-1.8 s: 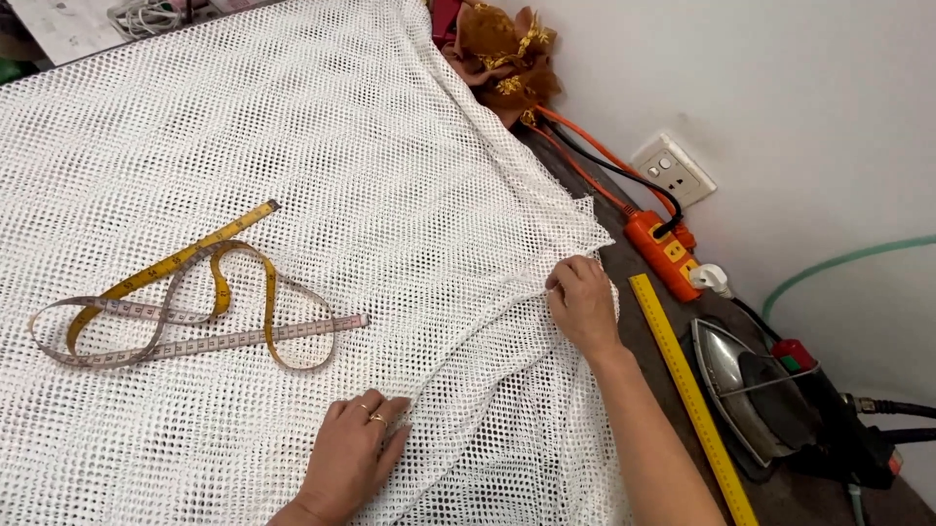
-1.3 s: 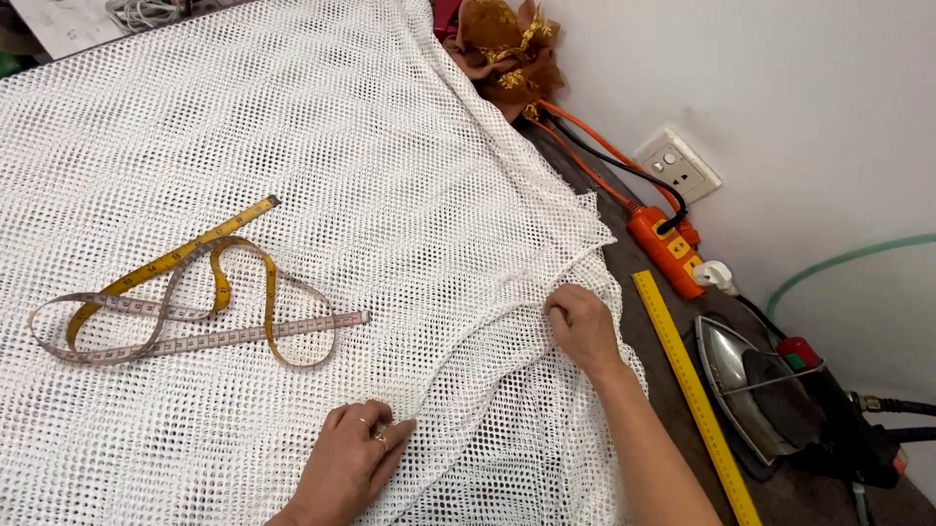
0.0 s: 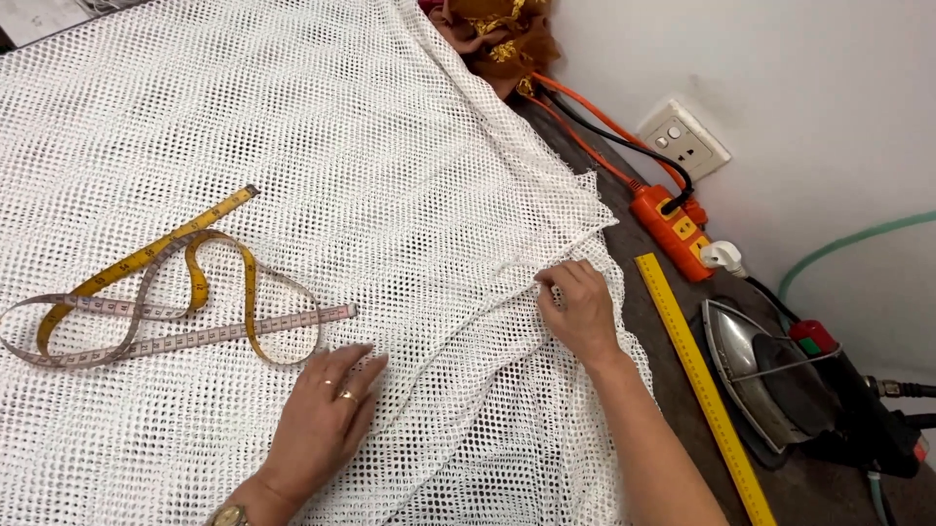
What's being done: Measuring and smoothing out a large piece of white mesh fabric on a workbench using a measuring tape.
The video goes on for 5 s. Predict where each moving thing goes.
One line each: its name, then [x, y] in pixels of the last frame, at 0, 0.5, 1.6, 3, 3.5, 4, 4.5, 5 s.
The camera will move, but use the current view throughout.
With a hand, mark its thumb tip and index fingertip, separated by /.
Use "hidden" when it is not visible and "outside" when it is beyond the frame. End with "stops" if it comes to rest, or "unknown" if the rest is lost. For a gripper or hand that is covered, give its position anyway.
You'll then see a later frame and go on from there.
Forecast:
white mesh fabric: [329, 234] [328, 235] [327, 238] [337, 243] [335, 242] [333, 243] [324, 251] [320, 266]
left hand: [383, 400]/[388, 359] [410, 410]/[407, 347] [482, 300]/[492, 268] [499, 308]/[495, 264] [476, 365]/[473, 310] [475, 391]/[480, 335] [468, 472]/[485, 411] outside/[371, 462]
right hand: [541, 288]/[535, 279] [525, 282]/[527, 276] [510, 288]/[506, 287] [594, 315]/[592, 309] [597, 238]/[598, 244] [634, 249]/[634, 240] [538, 306]/[537, 290] [467, 358]/[464, 322]

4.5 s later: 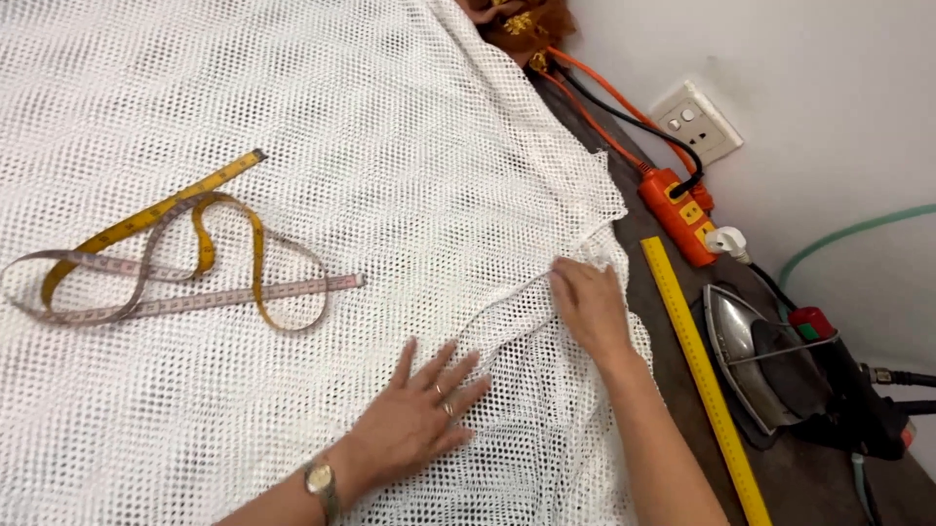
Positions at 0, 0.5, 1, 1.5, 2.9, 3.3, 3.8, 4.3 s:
white mesh fabric: [336, 219] [333, 234] [309, 252] stops
yellow and pink measuring tape: [175, 259] [175, 259] [175, 259] [175, 259] [183, 248] [43, 251] outside outside
left hand: [478, 438]/[497, 379] [385, 492]/[384, 424] unknown
right hand: [548, 282]/[547, 267] [478, 330]/[475, 295] [488, 339]/[487, 322] [441, 360]/[437, 345] [231, 433]/[238, 417] outside/[26, 404] outside [115, 472]/[109, 481]

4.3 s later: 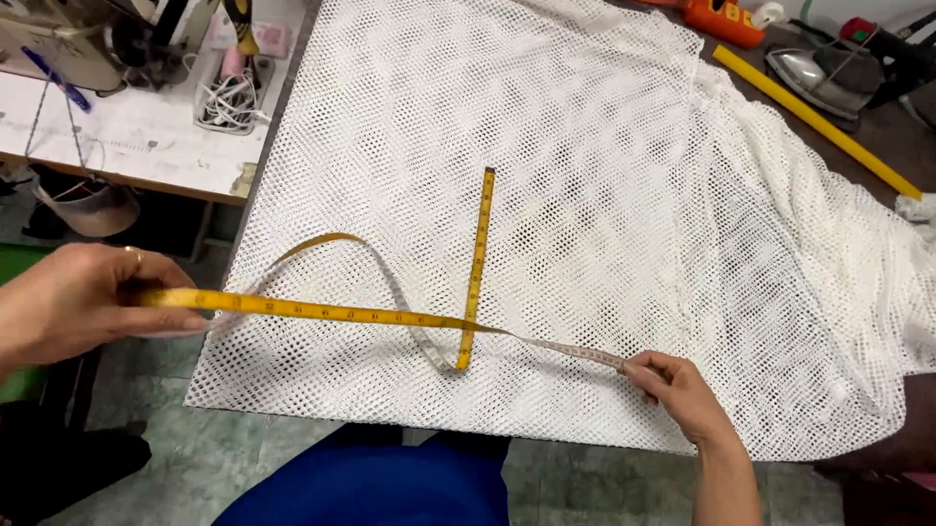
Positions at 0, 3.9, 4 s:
yellow and pink measuring tape: [417, 319] [422, 287] [422, 288]
left hand: [188, 321]/[188, 307] [240, 357]/[223, 369] [227, 377]/[209, 392]
right hand: [627, 368]/[622, 377] [628, 184]/[633, 189] [631, 186]/[635, 190]

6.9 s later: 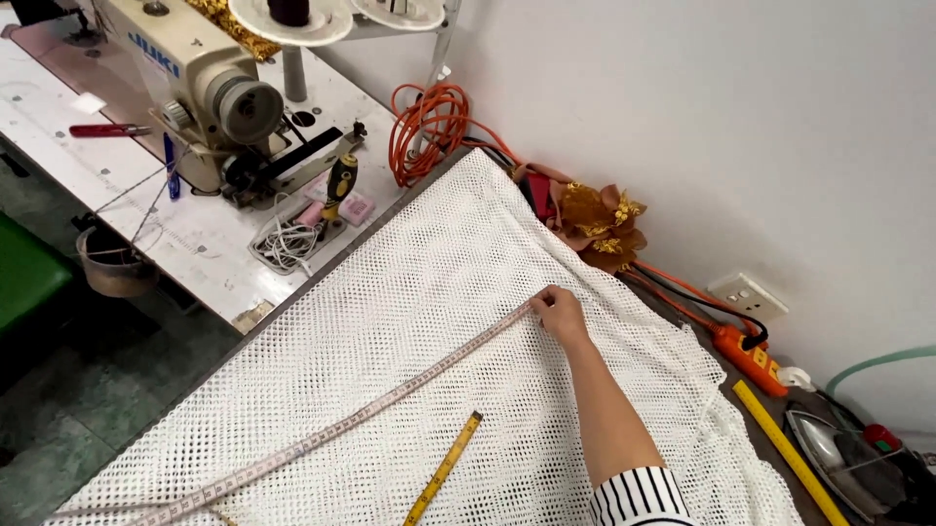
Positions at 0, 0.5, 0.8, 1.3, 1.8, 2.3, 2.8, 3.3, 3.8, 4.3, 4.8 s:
white mesh fabric: [475, 402] [475, 402] [475, 402] [475, 402] [508, 379] [497, 377] [519, 361] [518, 352] [521, 346] [519, 354] [524, 358]
yellow and pink measuring tape: [358, 418] [367, 393] [393, 472] [410, 487] [410, 487] [410, 487] [410, 487] hidden hidden hidden hidden
right hand: [533, 301]/[533, 304] [537, 287]/[538, 291] [601, 473]/[602, 489] [647, 472]/[656, 450] [623, 368]/[640, 356] [612, 361]/[628, 348] [619, 350]/[640, 339] [560, 333]/[576, 311] [628, 379]/[649, 364] stops

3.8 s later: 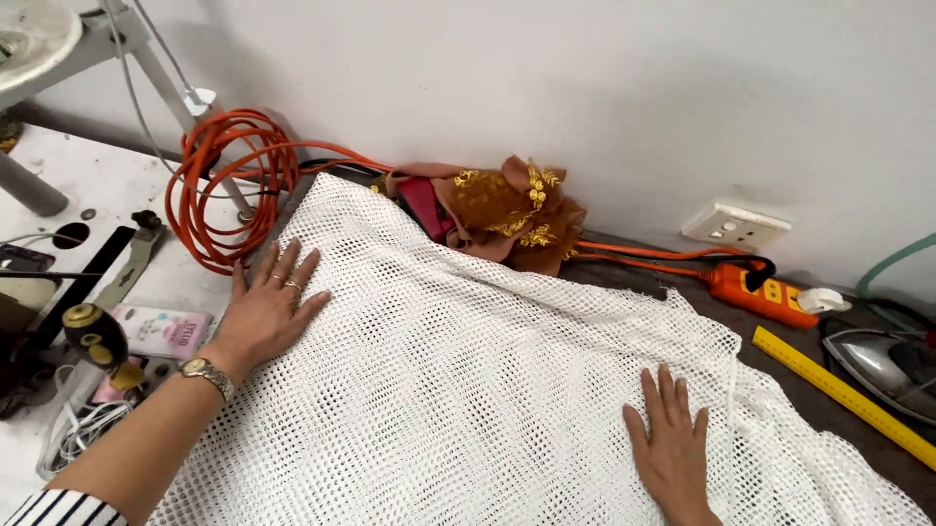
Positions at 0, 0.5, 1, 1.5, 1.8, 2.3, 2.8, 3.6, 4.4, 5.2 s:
white mesh fabric: [483, 409] [485, 417] [494, 418] [494, 415] [489, 415] [490, 408] [484, 407] [484, 394] [457, 404] [443, 396]
left hand: [329, 294]/[317, 249] [328, 292]/[317, 251] [329, 291]/[314, 249] [330, 293]/[318, 249] [329, 292]/[317, 250] [331, 291]/[317, 249] [331, 292]/[318, 251] [356, 206]/[363, 195] [324, 225]/[319, 202] [291, 250]/[286, 234]
right hand: [628, 408]/[647, 370] [628, 405]/[647, 366] [630, 405]/[650, 367] [649, 322]/[657, 293] [615, 349]/[621, 348] [679, 321]/[692, 299] [696, 311]/[701, 307] [650, 303]/[642, 281] [658, 330]/[653, 307] [616, 331]/[624, 302]

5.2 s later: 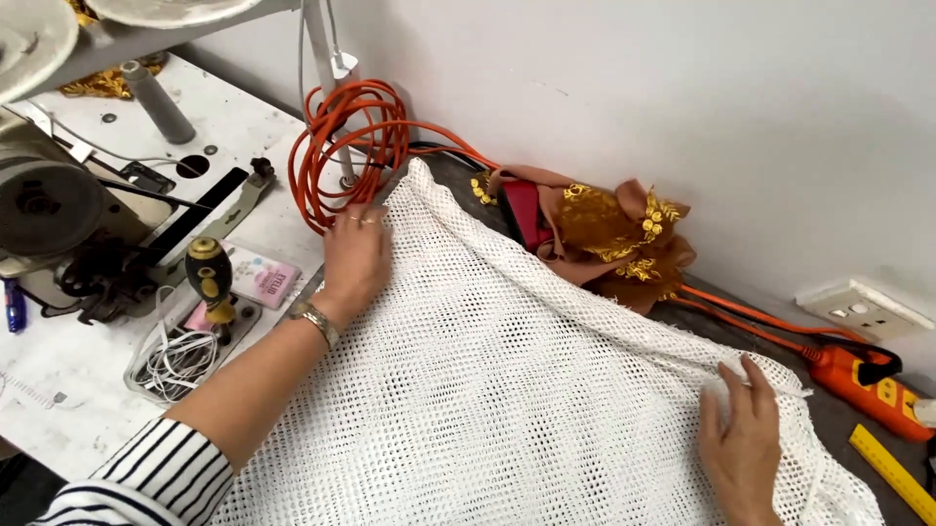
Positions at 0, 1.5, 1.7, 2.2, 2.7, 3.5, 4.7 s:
white mesh fabric: [497, 409] [454, 479] outside outside outside outside outside
left hand: [390, 230]/[387, 212] outside/[301, 484] outside outside outside outside outside
right hand: [705, 394]/[720, 365] [648, 491]/[657, 451] outside outside outside [345, 483]/[390, 411] [243, 414]/[291, 353]

